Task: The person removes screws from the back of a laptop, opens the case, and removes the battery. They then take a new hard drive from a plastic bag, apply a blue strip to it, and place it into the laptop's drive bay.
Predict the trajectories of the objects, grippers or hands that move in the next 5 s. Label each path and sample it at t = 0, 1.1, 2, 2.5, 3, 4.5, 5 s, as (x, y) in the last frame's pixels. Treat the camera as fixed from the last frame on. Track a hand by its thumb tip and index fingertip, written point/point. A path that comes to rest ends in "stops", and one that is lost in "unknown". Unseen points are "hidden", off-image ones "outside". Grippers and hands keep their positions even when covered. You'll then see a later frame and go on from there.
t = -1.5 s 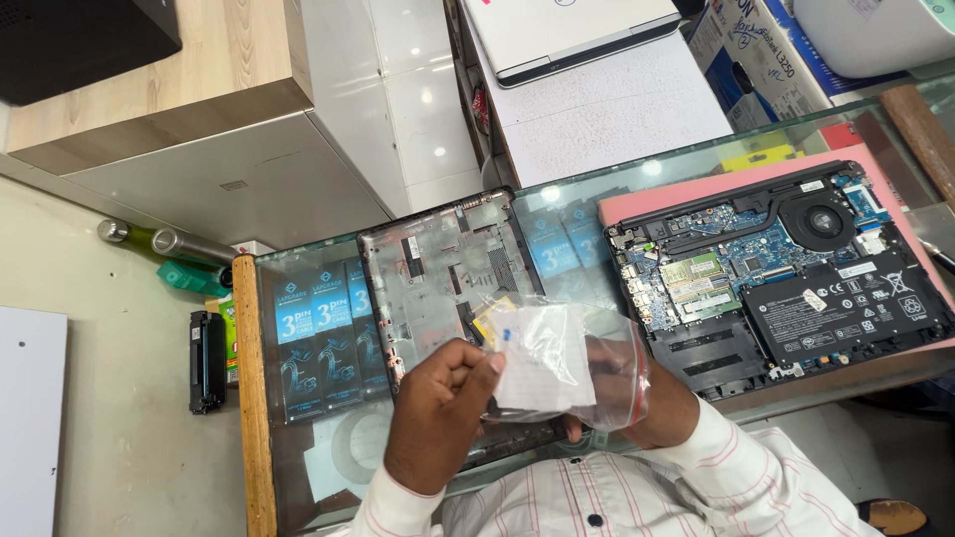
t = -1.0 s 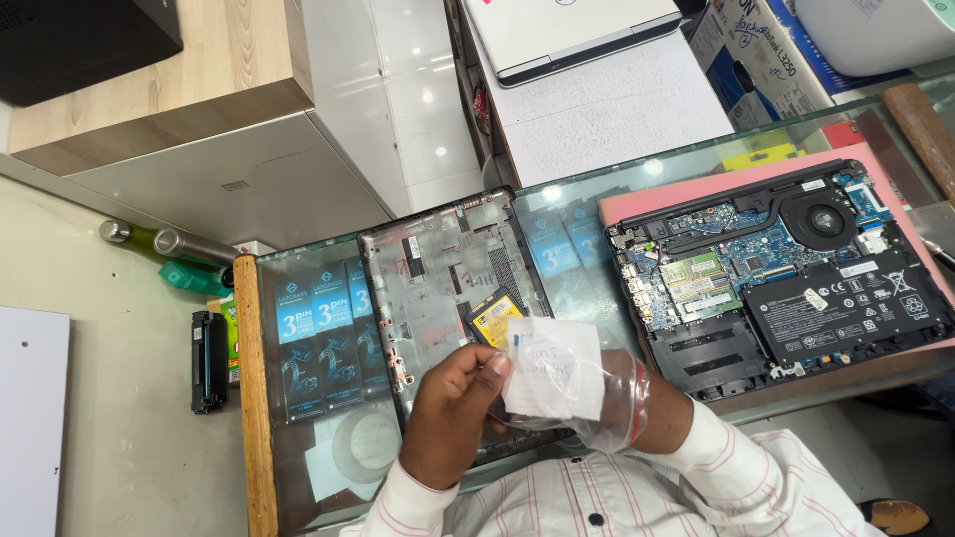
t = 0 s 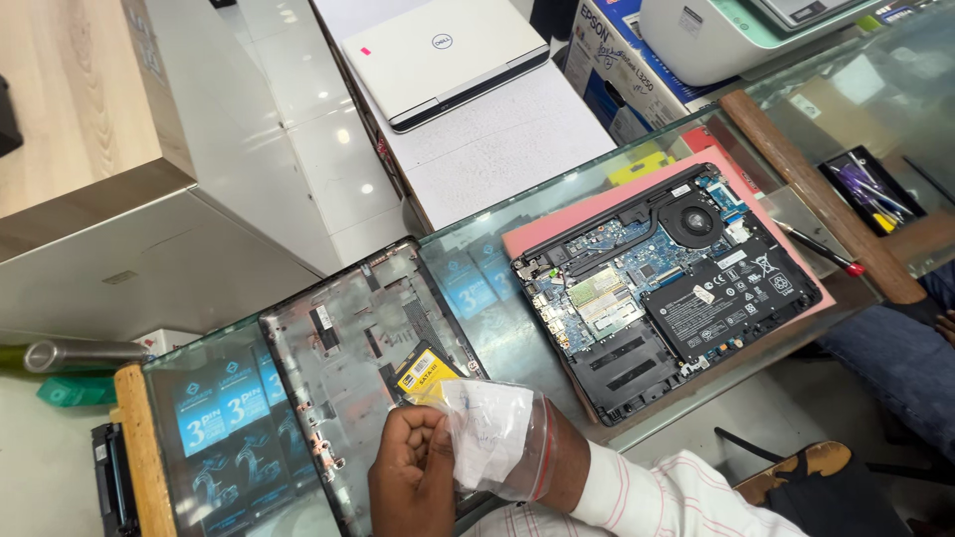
clear plastic zip bag with paper note: (492, 436) (511, 440) (500, 436) (497, 433) (506, 443) (505, 409) (543, 429)
white ribbon cable with blue tip and black connector: hidden hidden hidden hidden (531, 452) (665, 343) (739, 392)
left hand: (444, 421)/(444, 418) (473, 421)/(477, 393) (464, 409)/(473, 411) (465, 409)/(471, 405) (461, 416)/(473, 406) (462, 410)/(467, 370) (510, 432)/(507, 398)
right hand: (472, 448)/(452, 424) (529, 477)/(495, 414) (528, 482)/(501, 431) (505, 469)/(482, 412) (570, 493)/(539, 455) (668, 380)/(664, 367) (726, 413)/(743, 379)

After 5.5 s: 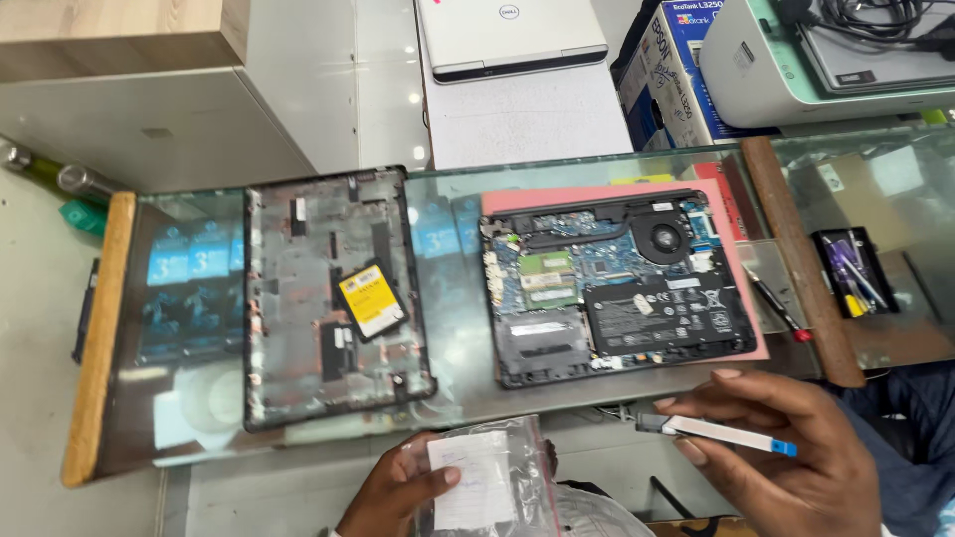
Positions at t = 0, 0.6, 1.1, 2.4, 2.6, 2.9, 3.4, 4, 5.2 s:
clear plastic zip bag with paper note: (489, 480) (518, 437) (532, 424) hidden hidden hidden hidden hidden hidden
black SSD with yellow label: (372, 301) (372, 301) (372, 301) (372, 301) (372, 301) (372, 301) (380, 304) (380, 314) (359, 372)
white ribbon cable with blue tip and black connector: (719, 433) (608, 320) (634, 343) (470, 377) (432, 380) (433, 377) (429, 318) (469, 317) (486, 359)
left hand: (452, 468)/(459, 438) (497, 419)/(488, 403) (513, 374)/(495, 345) (432, 390)/(426, 363) (407, 394)/(410, 371) (394, 385)/(388, 348) (376, 320)/(342, 272) (365, 318)/(367, 302) (351, 362)/(373, 327)
right hand: (695, 437)/(726, 374) (604, 338)/(605, 300) (625, 370)/(630, 312) (470, 395)/(462, 369) (453, 395)/(448, 377) (451, 378)/(451, 369) (421, 328)/(423, 333) (468, 320)/(466, 317) (483, 371)/(492, 318)

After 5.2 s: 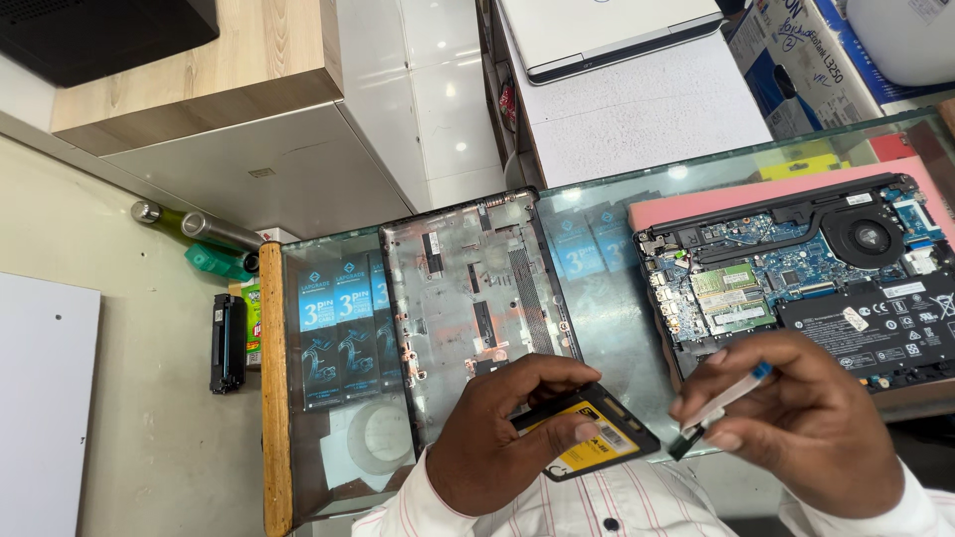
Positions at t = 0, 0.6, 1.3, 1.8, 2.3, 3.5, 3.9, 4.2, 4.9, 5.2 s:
black SSD with yellow label: (586, 434) (623, 428) (609, 464) (603, 501) (614, 507) (622, 495) (628, 497) (625, 497) (614, 491) (636, 425)
white ribbon cable with blue tip and black connector: (719, 407) (696, 337) (647, 348) (679, 409) (659, 423) (653, 403) (663, 398) (660, 405) (638, 397) (654, 356)
left hand: (591, 429)/(589, 380) (618, 413)/(588, 378) (603, 418)/(604, 380) (601, 444)/(616, 405) (611, 453)/(603, 412) (613, 441)/(588, 401) (618, 442)/(594, 400) (616, 442)/(592, 398) (607, 438)/(571, 394) (647, 398)/(604, 366)
right hand: (717, 421)/(717, 358) (696, 340)/(702, 315) (674, 357)/(653, 336) (698, 421)/(695, 424) (687, 449)/(684, 438) (695, 423)/(684, 400) (725, 421)/(696, 394) (711, 429)/(691, 404) (694, 438)/(672, 399) (729, 401)/(698, 350)

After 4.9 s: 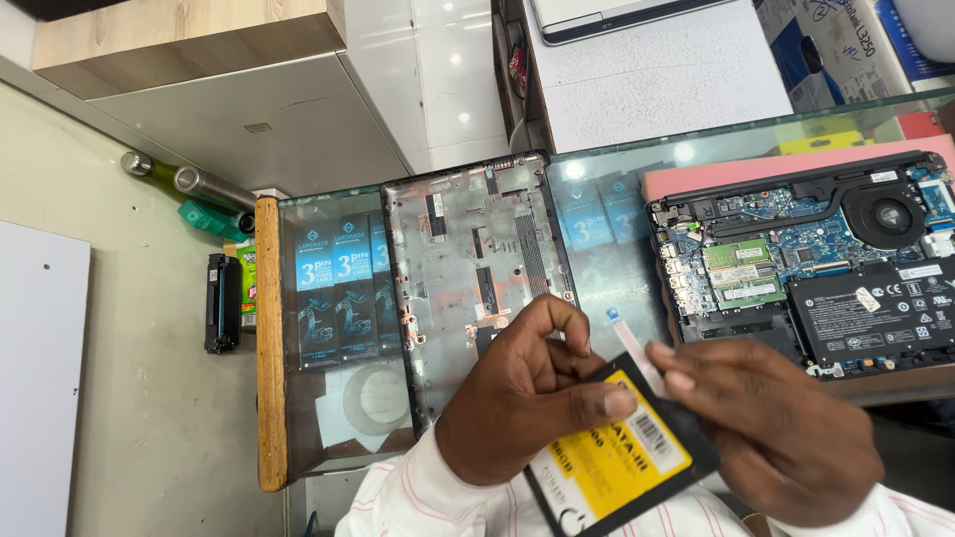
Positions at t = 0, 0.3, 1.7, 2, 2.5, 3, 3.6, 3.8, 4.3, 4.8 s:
black SSD with yellow label: (618, 452) (641, 390) (784, 349) (758, 345) (749, 343) stops
white ribbon cable with blue tip and black connector: (645, 362) (664, 321) (723, 371) (703, 370) (698, 372) (707, 369) (690, 345) (687, 344) (697, 352) (697, 366)
left hand: (614, 399)/(576, 356) (655, 363)/(611, 330) (674, 406)/(681, 378) (657, 384)/(658, 359) (663, 361)/(657, 344) (700, 398)/(703, 336) (700, 347)/(684, 356) (700, 345)/(684, 353) (706, 365)/(696, 357) (699, 399)/(684, 338)
right hand: (698, 406)/(681, 364) (735, 372)/(707, 320) (806, 394)/(777, 324) (788, 383)/(747, 326) (782, 378)/(741, 325) (786, 377)/(747, 337) (779, 384)/(749, 350) (777, 386)/(751, 353) (768, 388)/(743, 331) (760, 387)/(732, 324)

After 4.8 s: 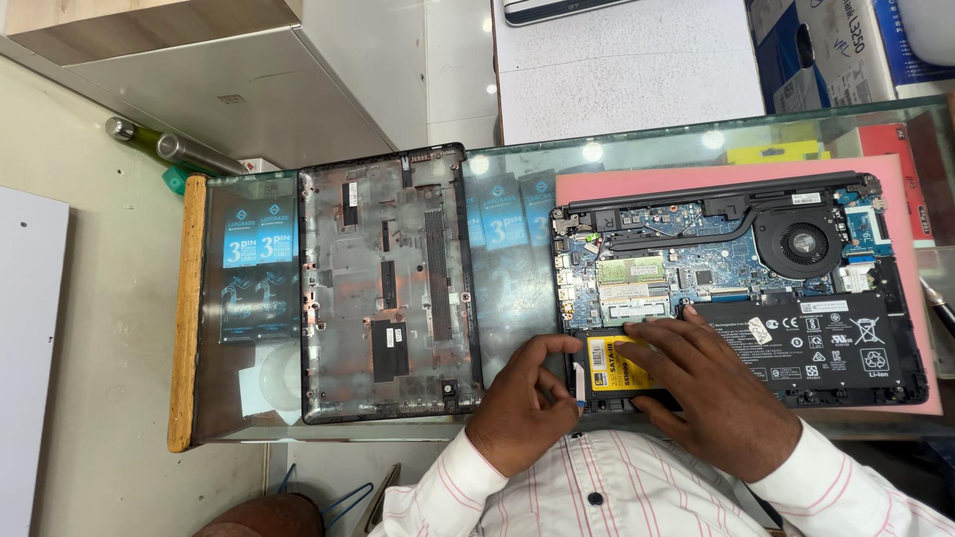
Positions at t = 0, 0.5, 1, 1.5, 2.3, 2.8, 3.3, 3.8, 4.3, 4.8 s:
black SSD with yellow label: (633, 364) (633, 363) (632, 362) (632, 361) (634, 360) (634, 357) (632, 368) (636, 378) (667, 379) (657, 373)
white ribbon cable with blue tip and black connector: (579, 380) (580, 379) (580, 380) (577, 370) (582, 386) (576, 348) (574, 344) (585, 341) (613, 347) (602, 346)
left hand: (573, 413)/(573, 350) (584, 392)/(571, 328) (577, 402)/(569, 334) (581, 396)/(568, 329) (576, 401)/(571, 357) (566, 357)/(563, 332) (587, 365)/(562, 326) (592, 367)/(564, 323) (557, 342)/(552, 299) (587, 344)/(591, 337)
right hand: (639, 408)/(617, 342) (633, 406)/(606, 326) (631, 407)/(614, 329) (634, 404)/(620, 321) (626, 398)/(622, 324) (650, 391)/(642, 363) (624, 415)/(619, 395) (624, 423)/(635, 387) (664, 430)/(671, 367) (686, 402)/(665, 364)

